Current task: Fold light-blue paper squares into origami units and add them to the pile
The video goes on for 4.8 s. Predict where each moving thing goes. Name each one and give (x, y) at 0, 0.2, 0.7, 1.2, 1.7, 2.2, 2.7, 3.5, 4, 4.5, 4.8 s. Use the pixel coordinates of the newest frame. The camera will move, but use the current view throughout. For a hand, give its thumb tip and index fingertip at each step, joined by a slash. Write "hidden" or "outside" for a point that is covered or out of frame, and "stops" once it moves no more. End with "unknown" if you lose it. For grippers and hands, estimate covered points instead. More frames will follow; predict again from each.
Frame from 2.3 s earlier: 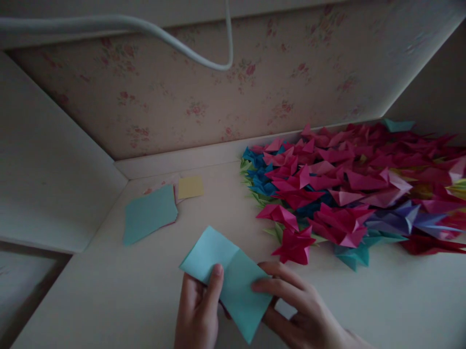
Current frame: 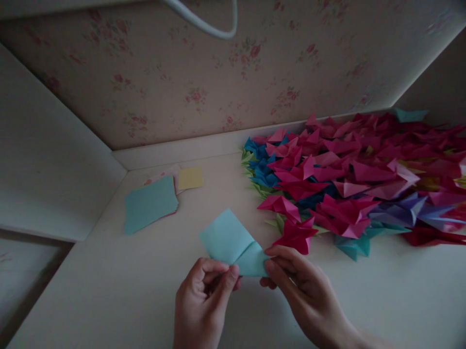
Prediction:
folded light-blue origami paper: (234, 246) (234, 248) (235, 243) (241, 253) (242, 257) (248, 267) (230, 249) (232, 248) (232, 241) (239, 238) (248, 259)
left hand: (238, 267)/(228, 274) (240, 267)/(228, 270) (238, 258)/(221, 237) (248, 266)/(250, 274) (244, 264)/(257, 278) (250, 273)/(245, 313) (234, 258)/(234, 276) (235, 256)/(235, 282) (224, 252)/(233, 270) (221, 258)/(230, 245) (229, 257)/(230, 246)
right hand: (267, 264)/(263, 258) (267, 264)/(262, 259) (267, 263)/(260, 254) (259, 267)/(257, 285) (262, 265)/(262, 285) (250, 286)/(250, 284) (255, 273)/(255, 273) (254, 277)/(253, 274) (259, 266)/(255, 252) (269, 291)/(282, 245) (264, 288)/(258, 272)

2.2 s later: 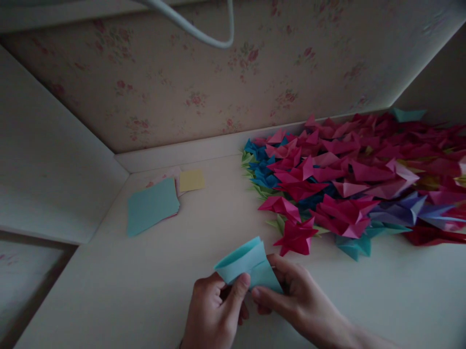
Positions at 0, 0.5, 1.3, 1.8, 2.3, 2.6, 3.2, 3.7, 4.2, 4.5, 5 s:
folded light-blue origami paper: (249, 267) (231, 250) (233, 249) (233, 241) (240, 238) (249, 259) (248, 248) (252, 255) (261, 267) (262, 269) (263, 276)
left hand: (252, 272)/(247, 313) (235, 258)/(236, 276) (236, 256)/(237, 282) (225, 252)/(235, 270) (223, 258)/(232, 246) (231, 257)/(231, 246) (248, 276)/(252, 272) (244, 267)/(232, 240) (255, 276)/(258, 274) (246, 267)/(253, 280) (251, 275)/(253, 298)
right hand: (252, 285)/(252, 284) (256, 272)/(257, 273) (255, 276)/(254, 274) (260, 266)/(256, 252) (270, 291)/(282, 245) (265, 287)/(259, 272) (267, 258)/(266, 273) (265, 262)/(266, 264) (261, 267)/(260, 281) (264, 262)/(273, 289) (260, 268)/(264, 289)

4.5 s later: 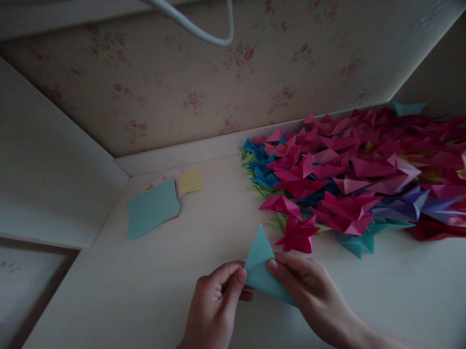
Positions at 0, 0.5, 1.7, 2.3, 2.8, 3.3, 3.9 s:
folded light-blue origami paper: (264, 269) (264, 276) (250, 261) (262, 270) (276, 291) (275, 293) (264, 284)
left hand: (247, 268)/(255, 280) (253, 275)/(255, 298) (239, 261)/(241, 281) (244, 267)/(248, 282) (257, 279)/(264, 286) (259, 281)/(260, 300) (248, 267)/(253, 280)
right hand: (265, 261)/(275, 289) (261, 268)/(266, 289) (256, 287)/(248, 275) (261, 277)/(265, 281) (266, 261)/(272, 274) (269, 253)/(268, 270) (276, 276)/(266, 272)

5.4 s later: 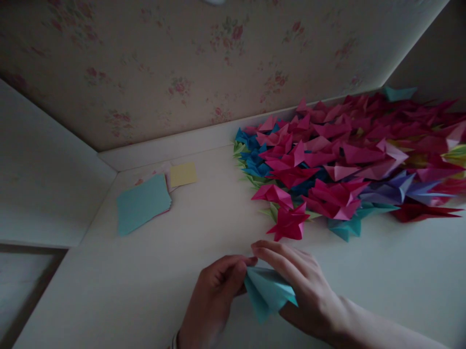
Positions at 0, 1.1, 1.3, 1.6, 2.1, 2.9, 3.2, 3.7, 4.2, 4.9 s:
folded light-blue origami paper: (267, 290) (249, 284) (249, 290) (256, 275) (257, 265) (240, 260) (241, 260) (245, 259) (240, 269) (244, 273)
left hand: (249, 263)/(256, 261) (233, 253)/(235, 262) (233, 254)/(230, 284) (238, 256)/(237, 251) (227, 261)/(235, 256) (225, 264)/(230, 249) (232, 269)/(233, 250) (243, 281)/(240, 253) (239, 282)/(250, 267) (250, 278)/(258, 289)
right hand: (269, 277)/(249, 255) (254, 254)/(248, 267) (255, 256)/(252, 271) (262, 247)/(256, 253) (269, 240)/(264, 241) (258, 273)/(248, 253) (255, 268)/(248, 255) (256, 265)/(251, 255) (251, 299)/(244, 278) (253, 280)/(253, 286)

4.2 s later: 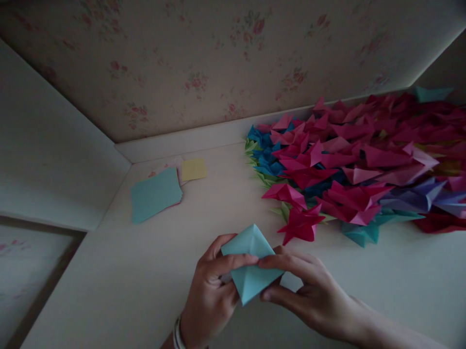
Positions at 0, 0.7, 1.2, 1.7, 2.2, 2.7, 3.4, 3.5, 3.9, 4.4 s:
folded light-blue origami paper: (252, 264) (256, 267) (249, 270) (270, 260) (269, 255) (263, 278) (261, 287) (260, 287) (261, 289) (262, 292)
left hand: (250, 276)/(262, 262) (262, 273)/(269, 285) (250, 258)/(249, 281) (254, 264)/(267, 279) (258, 263)/(260, 240) (257, 260)/(257, 277) (246, 250)/(242, 276) (246, 250)/(242, 277) (245, 251)/(244, 277) (248, 254)/(246, 282)
right hand: (262, 293)/(256, 273) (266, 276)/(265, 281) (266, 268)/(267, 275) (278, 239)/(283, 250) (275, 241)/(284, 244) (264, 249)/(269, 254) (267, 248)/(262, 259) (266, 249)/(260, 256) (263, 255)/(254, 251) (252, 277)/(250, 249)

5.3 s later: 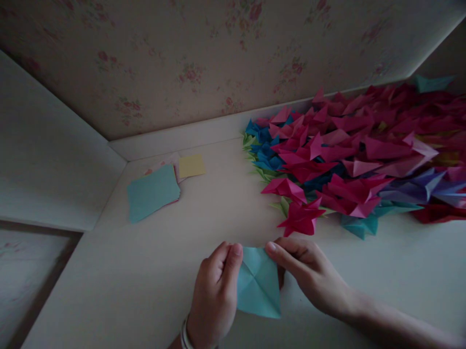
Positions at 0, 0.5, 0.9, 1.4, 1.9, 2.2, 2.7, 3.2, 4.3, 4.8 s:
folded light-blue origami paper: (258, 281) (260, 281) (265, 277) (273, 263) (265, 286) (263, 289) (254, 284) (261, 274) (256, 270) (260, 281)
left hand: (239, 244)/(238, 271) (241, 245)/(241, 274) (251, 253)/(250, 278) (257, 261)/(254, 296) (256, 256)/(248, 280) (255, 254)/(249, 277) (247, 246)/(247, 256) unknown
right hand: (264, 243)/(279, 282) (270, 251)/(275, 286) (260, 248)/(271, 279) (269, 235)/(283, 266) (258, 259)/(278, 288) (266, 250)/(271, 300) (277, 278)/(254, 267) (269, 265)/(265, 274) (274, 260)/(260, 267) (278, 262)/(269, 262)

